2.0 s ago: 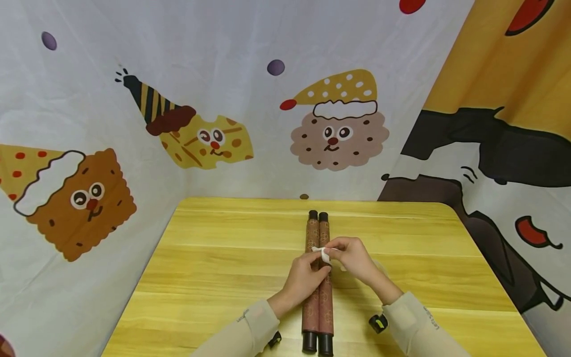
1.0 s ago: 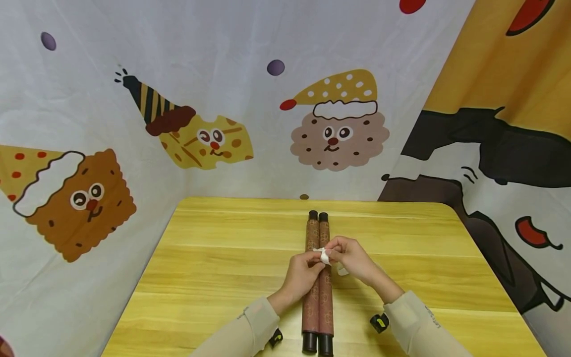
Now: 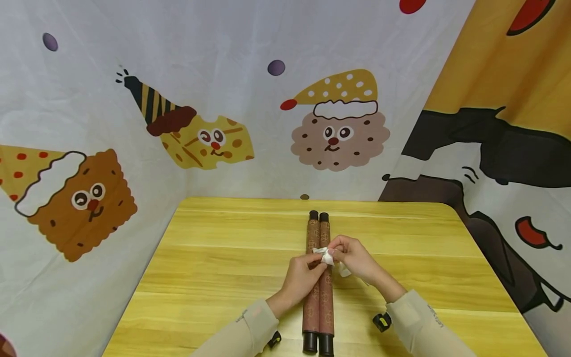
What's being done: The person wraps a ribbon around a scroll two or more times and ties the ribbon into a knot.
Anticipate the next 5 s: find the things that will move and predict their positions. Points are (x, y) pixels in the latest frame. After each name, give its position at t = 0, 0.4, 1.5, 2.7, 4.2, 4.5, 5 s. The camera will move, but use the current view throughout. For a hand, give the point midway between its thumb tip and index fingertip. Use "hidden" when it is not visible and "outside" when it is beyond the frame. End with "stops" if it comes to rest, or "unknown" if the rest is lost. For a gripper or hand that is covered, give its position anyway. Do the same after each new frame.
white satin ribbon: (327, 257) (326, 257) (320, 256) (319, 262) stops
left hand: (329, 262) (325, 264) (305, 256) (285, 275) (243, 263) (241, 263) (237, 261)
right hand: (331, 252) (331, 252) (337, 253) (356, 253) (377, 258) (385, 261) (394, 264)

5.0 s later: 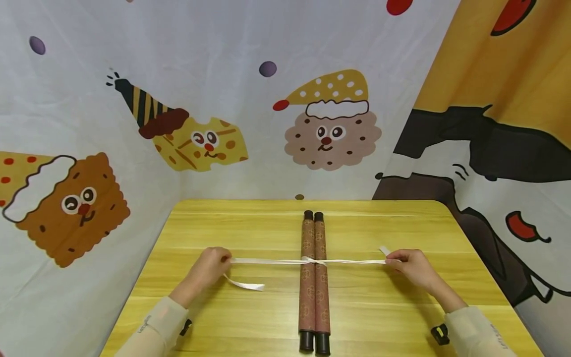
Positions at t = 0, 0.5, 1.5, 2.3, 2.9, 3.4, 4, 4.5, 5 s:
left hand: (232, 263) (231, 267) (245, 259) (294, 269) (294, 272) (293, 257) (294, 252) (301, 246) (304, 243)

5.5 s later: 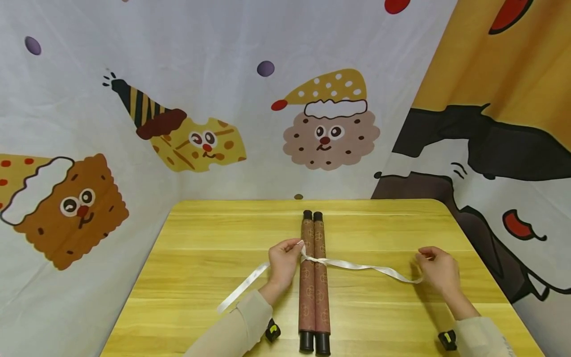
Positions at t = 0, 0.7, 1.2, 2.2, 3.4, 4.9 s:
right hand: (419, 255) (422, 261) (390, 241) (325, 235) (309, 243) (314, 241)

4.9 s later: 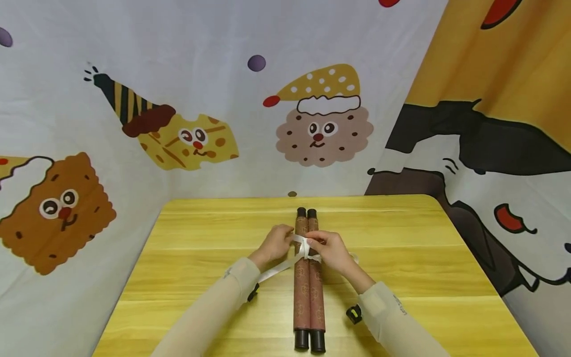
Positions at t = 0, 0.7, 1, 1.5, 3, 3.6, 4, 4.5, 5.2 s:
left hand: (296, 234) (293, 240) (289, 243) (289, 257) (342, 301) (319, 276) (305, 248) stops
right hand: (308, 239) (309, 240) (309, 240) (310, 240) (307, 244) (309, 246) (309, 245) (308, 246) (311, 255)

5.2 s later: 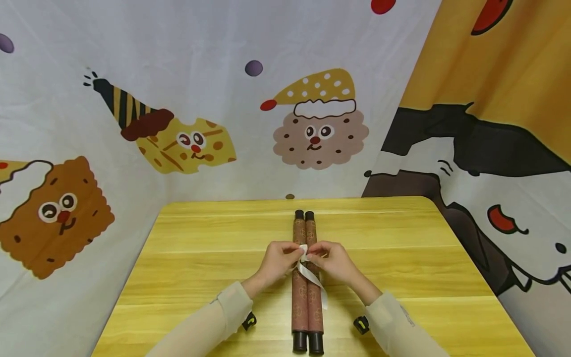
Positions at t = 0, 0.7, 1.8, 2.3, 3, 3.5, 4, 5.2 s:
right hand: (308, 256) (306, 275) (352, 281) (366, 279) (380, 275) (379, 270) (338, 271) (312, 268)

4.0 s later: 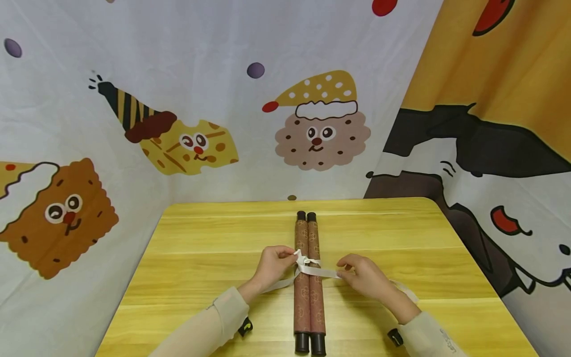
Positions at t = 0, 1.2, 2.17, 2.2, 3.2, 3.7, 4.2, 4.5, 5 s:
left hand: (299, 258) (302, 260) (303, 263) (303, 263) (302, 272) (307, 260) (304, 264) (304, 259) (304, 256)
right hand: (340, 272) (314, 269) (317, 259) (316, 258) (315, 259) (314, 259) (314, 260) (311, 261) (308, 261)

